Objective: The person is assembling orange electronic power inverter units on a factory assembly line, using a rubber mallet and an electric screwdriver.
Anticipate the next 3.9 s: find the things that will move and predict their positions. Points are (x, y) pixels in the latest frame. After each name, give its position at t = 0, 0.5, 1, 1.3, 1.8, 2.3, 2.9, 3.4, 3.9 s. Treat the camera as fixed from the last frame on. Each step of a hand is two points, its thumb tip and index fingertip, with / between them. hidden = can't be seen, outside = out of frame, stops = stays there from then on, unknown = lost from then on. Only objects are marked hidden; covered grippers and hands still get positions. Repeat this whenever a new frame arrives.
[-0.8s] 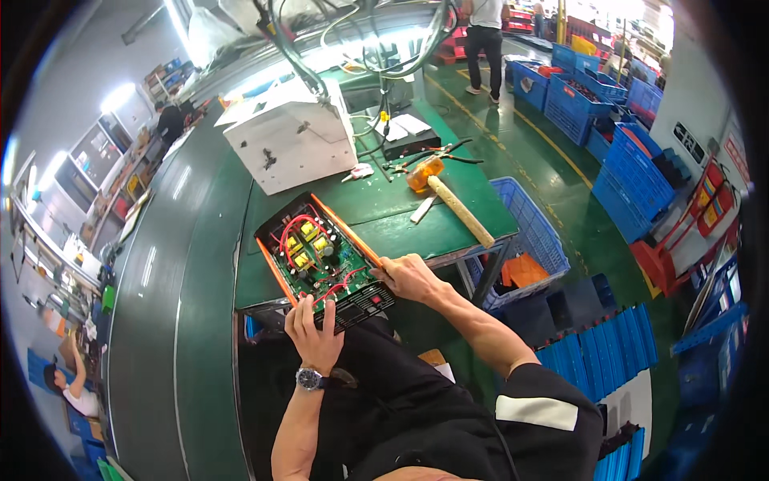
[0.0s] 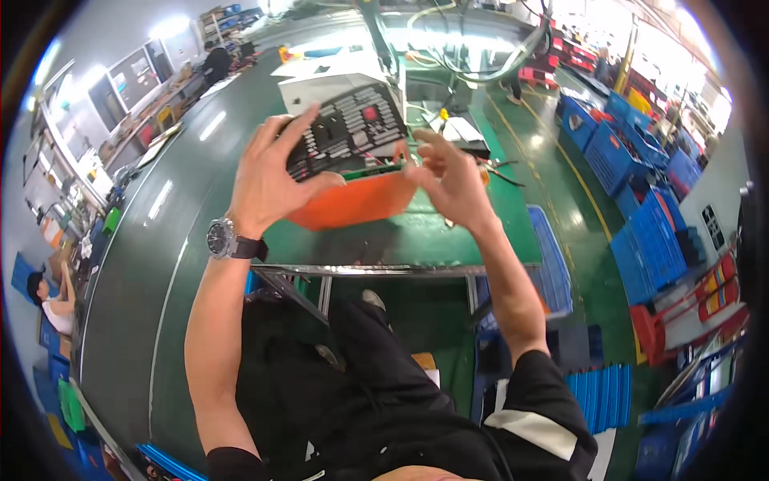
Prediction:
left hand: (341, 182)/(317, 106) (332, 193)/(333, 111) (337, 193)/(336, 117) (335, 196)/(336, 118) (347, 192)/(336, 119) (340, 199)/(336, 129) (341, 204)/(338, 126) (381, 181)/(347, 113) (401, 198)/(363, 121)
right hand: (409, 167)/(417, 133) (382, 181)/(404, 121) (382, 184)/(402, 123) (381, 186)/(404, 124) (382, 185)/(407, 125) (384, 192)/(408, 128) (413, 156)/(399, 136) (416, 152)/(405, 131) (369, 18)/outside

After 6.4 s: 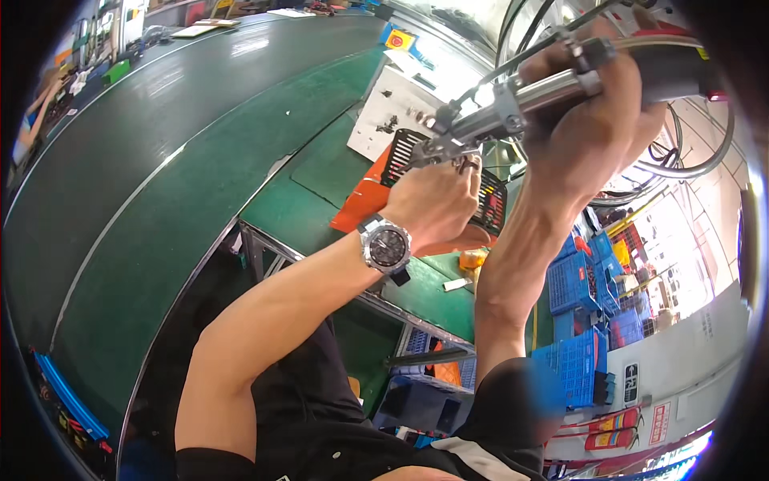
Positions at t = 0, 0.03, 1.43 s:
orange power inverter with black end panel: (408, 192) (410, 192) (363, 300)
electric screwdriver: (565, 90) (556, 87) (547, 128)
left hand: (457, 194)/(460, 165) (458, 193)/(462, 164) (365, 357)/(394, 351)
right hand: (616, 43)/(593, 31) (612, 31)/(598, 19) (560, 76)/(563, 81)

